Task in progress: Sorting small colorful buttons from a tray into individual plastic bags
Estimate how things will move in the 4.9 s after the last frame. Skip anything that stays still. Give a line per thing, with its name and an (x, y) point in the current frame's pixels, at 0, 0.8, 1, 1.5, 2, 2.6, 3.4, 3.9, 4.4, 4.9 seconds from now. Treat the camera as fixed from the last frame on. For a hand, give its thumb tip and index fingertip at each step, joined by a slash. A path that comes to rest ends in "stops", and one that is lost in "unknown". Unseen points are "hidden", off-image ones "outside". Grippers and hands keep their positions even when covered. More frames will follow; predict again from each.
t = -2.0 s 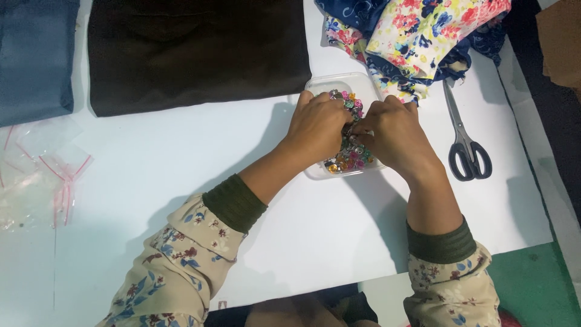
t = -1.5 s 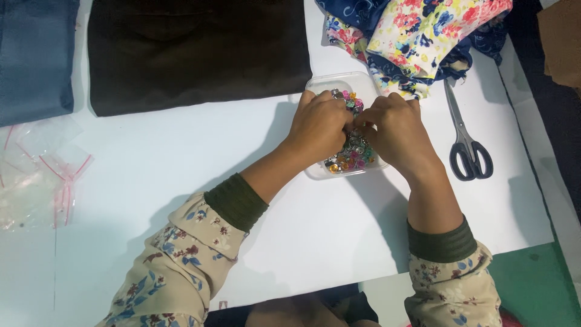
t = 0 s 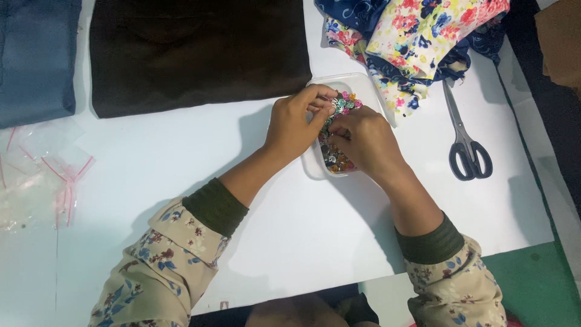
round silver button: hidden hidden hidden (287, 126) (215, 136) (221, 138) (213, 139) stops
left hand: (333, 108)/(336, 96) (333, 115)/(337, 103) (333, 118)/(338, 106) (278, 130)/(280, 127) (205, 138)/(205, 128) (204, 141)/(207, 133) (332, 137)/(334, 137) (321, 136)/(321, 135) (341, 124)/(346, 104) (340, 123)/(342, 116)
right hand: (334, 138)/(332, 130) (349, 133)/(349, 126) (344, 134)/(343, 127) (296, 123)/(291, 123) (227, 139)/(227, 139) (229, 145)/(226, 140) (351, 134)/(344, 128) (344, 132)/(341, 126) (353, 116)/(348, 113) (372, 133)/(361, 127)

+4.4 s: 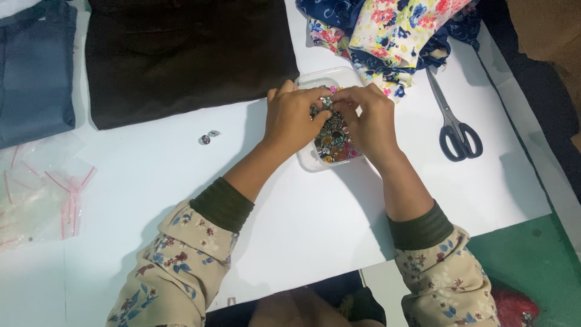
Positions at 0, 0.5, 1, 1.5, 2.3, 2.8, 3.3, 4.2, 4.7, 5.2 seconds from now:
left hand: (327, 115)/(329, 95) (326, 114)/(326, 107) (324, 115)/(327, 109) (326, 116)/(329, 110) (326, 115)/(329, 111) (326, 116)/(329, 111) (327, 117)/(331, 112) (302, 128)/(308, 123) (198, 150)/(198, 141) (200, 149)/(200, 137)
right hand: (336, 105)/(332, 102) (356, 120)/(346, 115) (339, 121)/(337, 113) (354, 148)/(346, 138) (346, 114)/(342, 109) (348, 136)/(348, 126) (343, 132)/(346, 121) (333, 117)/(332, 111) (224, 141)/(219, 138) (225, 139)/(223, 139)

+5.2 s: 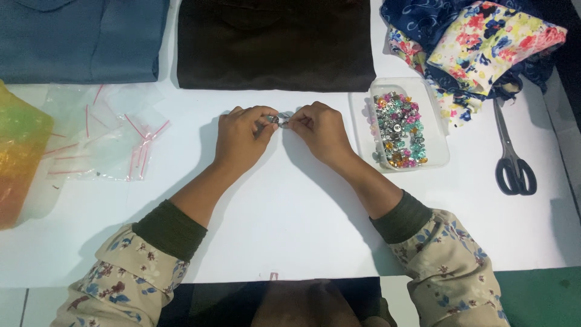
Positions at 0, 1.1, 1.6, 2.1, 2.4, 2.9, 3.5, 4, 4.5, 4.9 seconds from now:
left hand: (271, 127)/(275, 116) (378, 115)/(380, 113) (379, 117)/(383, 120) (385, 113)/(392, 115) (382, 114)/(392, 115) (380, 114)/(396, 110) (402, 108)/(395, 109) (399, 107)/(391, 110) (397, 110)/(393, 105) (398, 111)/(401, 104)
right hand: (296, 123)/(294, 122) (404, 110)/(392, 104) (403, 129)/(398, 118) (415, 118)/(405, 110) (420, 116)/(408, 104) (403, 123)/(399, 122) (409, 104)/(408, 106) (396, 128)/(396, 122) (420, 115)/(412, 109) (418, 119)/(415, 117)

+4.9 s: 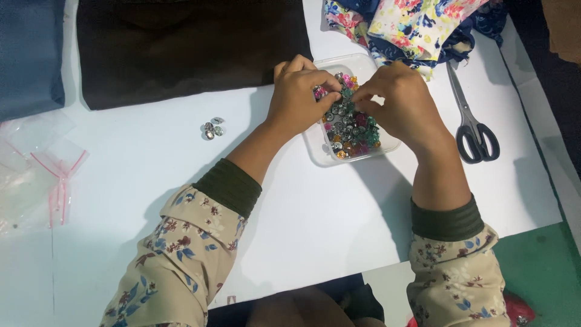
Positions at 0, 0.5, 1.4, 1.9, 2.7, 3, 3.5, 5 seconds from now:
round silver button: hidden hidden hidden hidden (259, 133) (204, 139) (210, 142) (210, 143)
left hand: (337, 96)/(337, 89) (336, 95)/(337, 89) (337, 96)/(337, 90) (336, 95)/(337, 89) (256, 133)/(254, 133) (194, 145)/(193, 140) (202, 148)/(199, 139) (339, 86)/(340, 86)
right hand: (358, 103)/(354, 101) (357, 111)/(352, 108) (361, 88)/(353, 73) (360, 98)/(353, 87) (286, 110)/(289, 106) (227, 134)/(226, 132) (220, 140)/(222, 138) (355, 96)/(349, 89)

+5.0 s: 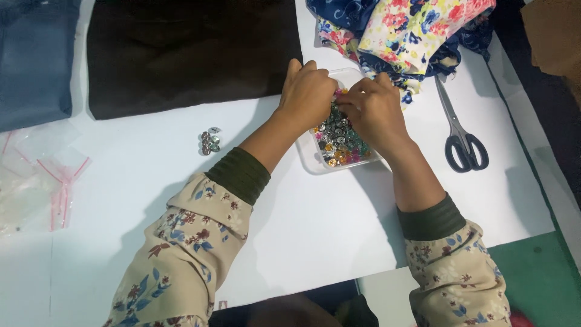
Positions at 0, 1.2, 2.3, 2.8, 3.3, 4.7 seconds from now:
left hand: (329, 96)/(330, 97) (330, 105)/(331, 107) (192, 163)/(188, 137) (196, 165)/(189, 141) (152, 163)/(141, 148) (8, 173)/outside
right hand: (345, 107)/(339, 100) (345, 118)/(346, 112) (230, 151)/(229, 149) (221, 154)/(223, 153) (175, 176)/(177, 172) (51, 171)/(53, 168)

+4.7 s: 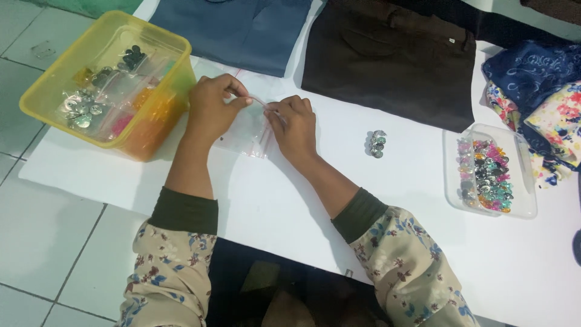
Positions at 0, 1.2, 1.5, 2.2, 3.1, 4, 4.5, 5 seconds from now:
small clear zip bag with red seal: (258, 109) (333, 142) (349, 147) (342, 158) (343, 143) (351, 144) stops
left hand: (247, 101)/(245, 98) (337, 140)/(322, 141) (346, 141)/(338, 147) (331, 174)/(357, 144) (354, 159)/(352, 133) (359, 161)/(355, 136) stops
right hand: (268, 112)/(268, 110) (356, 148)/(353, 138) (361, 143)/(356, 144) (336, 166)/(343, 156) (382, 152)/(385, 145) (382, 140)/(383, 139) (385, 138)/(384, 136) (373, 156)/(374, 152)

